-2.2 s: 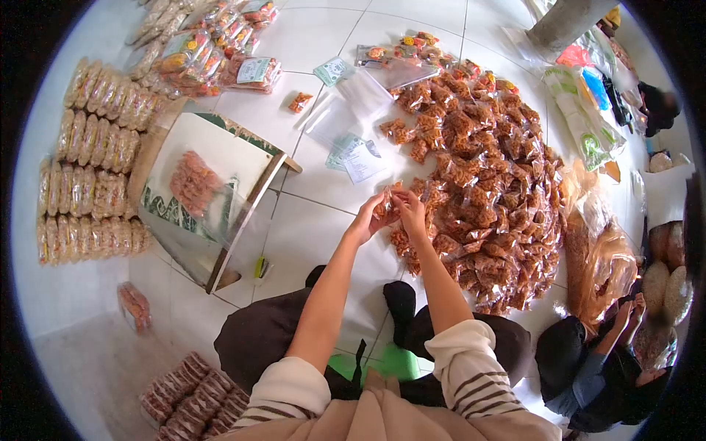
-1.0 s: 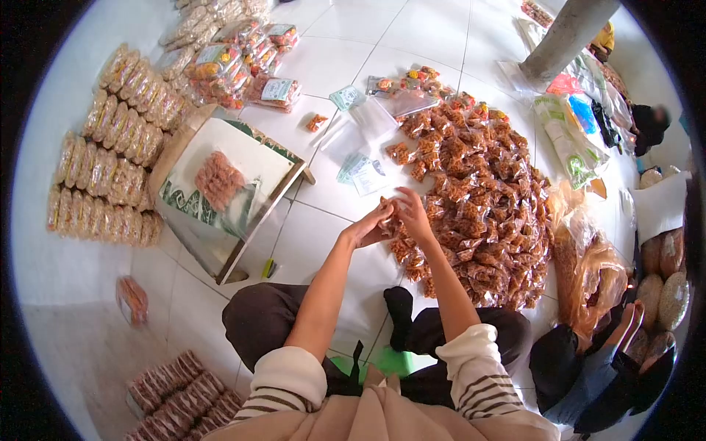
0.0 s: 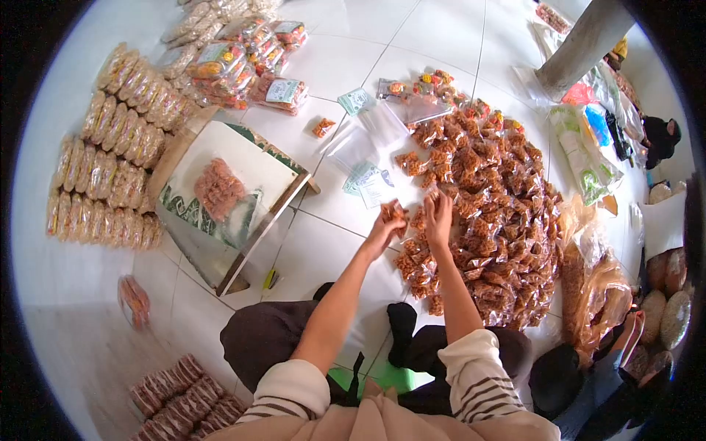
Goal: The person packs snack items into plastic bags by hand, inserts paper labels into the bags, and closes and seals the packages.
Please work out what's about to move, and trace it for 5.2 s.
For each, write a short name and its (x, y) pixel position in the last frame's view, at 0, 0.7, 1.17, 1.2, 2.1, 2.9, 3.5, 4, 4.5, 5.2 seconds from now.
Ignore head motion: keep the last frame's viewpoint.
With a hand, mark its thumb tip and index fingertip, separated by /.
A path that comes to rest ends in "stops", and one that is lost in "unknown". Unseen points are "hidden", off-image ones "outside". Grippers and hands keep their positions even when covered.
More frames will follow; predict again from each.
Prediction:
bunch of small brown snack packets: (394, 215) (257, 191) (239, 209) (238, 211) (329, 239) (291, 266) (281, 239) (277, 267) (268, 245) (247, 226)
left hand: (403, 220)/(399, 204) (206, 191)/(241, 174) (205, 231)/(226, 210) (203, 231)/(224, 211) (267, 278)/(240, 266) (251, 247)/(241, 248) (250, 250)/(242, 253) (249, 250)/(238, 246) (229, 248)/(225, 240) (219, 223)/(210, 216)
right hand: (429, 199)/(436, 191) (233, 251)/(231, 195) (230, 265)/(216, 215) (229, 269)/(213, 216) (306, 260)/(327, 245) (263, 283)/(283, 264) (253, 247)/(261, 231) (254, 283)/(247, 262) (248, 263)/(259, 241) (234, 252)/(232, 221)

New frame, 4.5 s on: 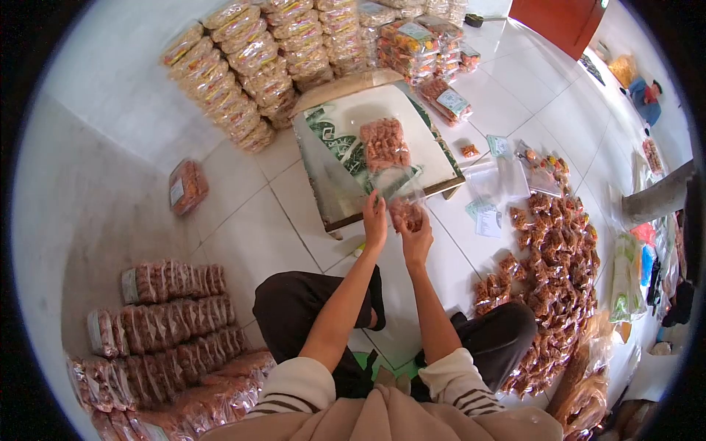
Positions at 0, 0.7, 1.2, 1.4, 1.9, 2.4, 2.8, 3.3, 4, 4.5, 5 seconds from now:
large clear plastic bag of snack packets: (390, 163) (385, 155) (387, 152) (386, 152) (386, 149) (388, 157) stops
bunch of small brown snack packets: (407, 215) (392, 189) (389, 173) (388, 172) (394, 159) (393, 178) stops
bunch of small brown snack packets: hidden hidden hidden hidden hidden hidden (502, 292) (506, 268) (527, 255) (552, 229) (483, 180)
left hand: (381, 197)/(376, 187) (376, 171)/(365, 160) (390, 173)/(366, 159) (396, 174)/(367, 161) (403, 161)/(376, 150) (525, 258)/(527, 238) (501, 294)/(500, 287) (509, 270)/(500, 262) (523, 244)/(525, 245) (552, 220)/(550, 210) (464, 187)/(473, 157)
right hand: (399, 219)/(418, 207) (379, 203)/(400, 177) (389, 188)/(396, 167) (392, 189)/(398, 168) (433, 244)/(424, 228) (553, 302)/(555, 299) (502, 299)/(509, 290) (510, 285)/(516, 275) (534, 268)/(543, 255) (564, 251)/(573, 239) (475, 182)/(479, 174)

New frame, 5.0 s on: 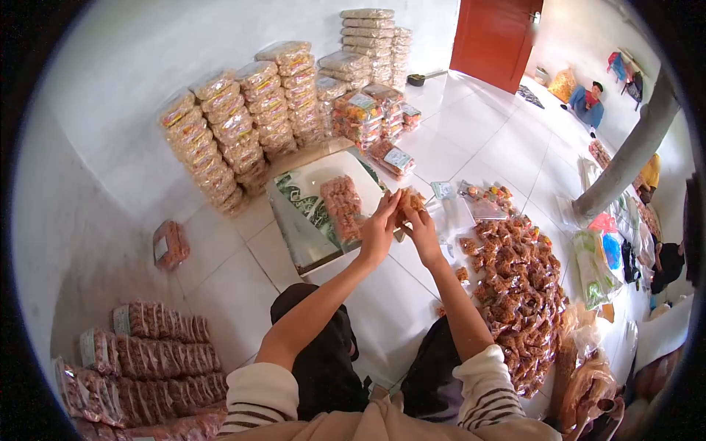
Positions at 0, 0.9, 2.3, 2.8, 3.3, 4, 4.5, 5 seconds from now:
bunch of small brown snack packets: (409, 205) (390, 205) (381, 274) (377, 256) (363, 239) (354, 234) (349, 232) (351, 225)
left hand: (395, 212)/(397, 189) (370, 196)/(385, 198) (367, 256)/(362, 231) (371, 245)/(372, 230) (344, 224)/(341, 220) (340, 231)/(337, 235) (326, 223)/(326, 221) (337, 223)/(332, 220)
right hand: (403, 208)/(408, 203) (378, 216)/(388, 188) (379, 275)/(384, 274) (371, 251)/(375, 249) (354, 244)/(362, 235) (349, 244)/(355, 227) (345, 246)/(352, 231) (343, 239)/(349, 227)

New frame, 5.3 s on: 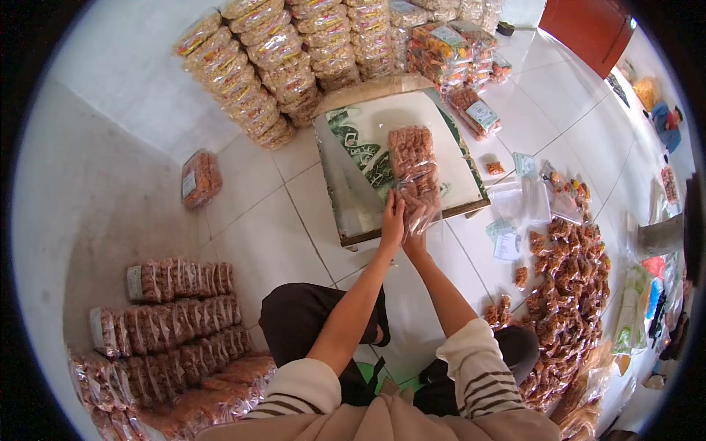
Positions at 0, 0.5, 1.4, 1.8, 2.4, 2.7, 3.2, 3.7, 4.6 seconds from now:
left hand: (403, 197)/(393, 188) (407, 200)/(392, 189) (402, 200)/(391, 189) (408, 207)/(393, 189) (401, 216)/(396, 223) (399, 212)/(393, 213) (434, 191)/(442, 179) (436, 197)/(442, 186) (402, 183)/(388, 171)
right hand: (407, 209)/(413, 195) (414, 209)/(421, 198) (410, 221)/(423, 199) (413, 212)/(421, 197) (405, 219)/(402, 208) (422, 227)/(426, 218) (431, 204)/(437, 192) (428, 219)/(433, 196) (424, 233)/(424, 221)

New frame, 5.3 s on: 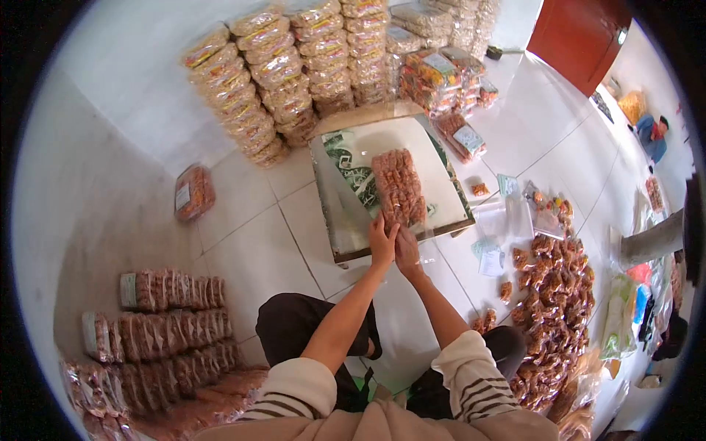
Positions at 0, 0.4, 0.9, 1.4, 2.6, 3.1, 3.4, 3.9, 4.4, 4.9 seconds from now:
green and white paper label: (491, 262) (491, 262) (491, 262) (491, 262) (546, 223) (426, 217) (477, 247) (475, 208) stops
green and white paper label: hidden hidden hidden hidden hidden hidden hidden (493, 246) (487, 257) (495, 267)
left hand: (398, 222)/(379, 210) (379, 259)/(376, 249) (493, 290)/(497, 277) (483, 273)/(477, 260) (507, 218)/(526, 213) (420, 202)/(412, 187) (462, 249)/(463, 220) (476, 251)/(477, 234) (479, 262)/(480, 242) (480, 270)/(472, 255)
right hand: (398, 241)/(395, 227) (431, 291)/(423, 280) (527, 293)/(524, 289) (504, 283)/(503, 276) (552, 235)/(549, 223) (443, 241)/(444, 233) (478, 263)/(478, 261) (487, 249)/(490, 245) (489, 267)/(498, 266) (498, 281)/(522, 271)

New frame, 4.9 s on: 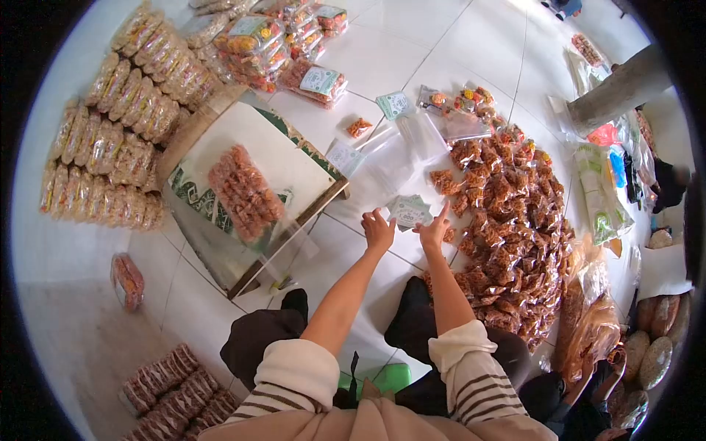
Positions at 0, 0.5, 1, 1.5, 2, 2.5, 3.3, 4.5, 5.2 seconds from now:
large clear plastic bag of snack packets: (246, 194) (246, 194) (246, 194) (246, 194) (246, 194) (245, 195) (252, 192) (258, 187) (259, 187)
green and white paper label: (409, 212) (409, 198) (395, 203) (415, 201) (402, 190) (351, 255) (303, 265) (269, 250) (268, 227)
green and white paper label: hidden hidden (405, 175) (418, 207) (394, 220) stops
left hand: (394, 221)/(376, 209) (393, 199)/(383, 200) (377, 198)/(371, 187) (395, 191)/(388, 191) (382, 192)/(381, 188) (258, 273)/(237, 260) (271, 278)/(261, 279) (238, 229)/(238, 217) (250, 226)/(242, 210)
right hand: (420, 225)/(445, 201) (440, 204)/(441, 197) (417, 200)/(429, 193) (428, 203)/(437, 196) (406, 198)/(420, 177) (353, 261)/(358, 246) (308, 270)/(307, 259) (278, 254)/(270, 236) (269, 230)/(270, 212)

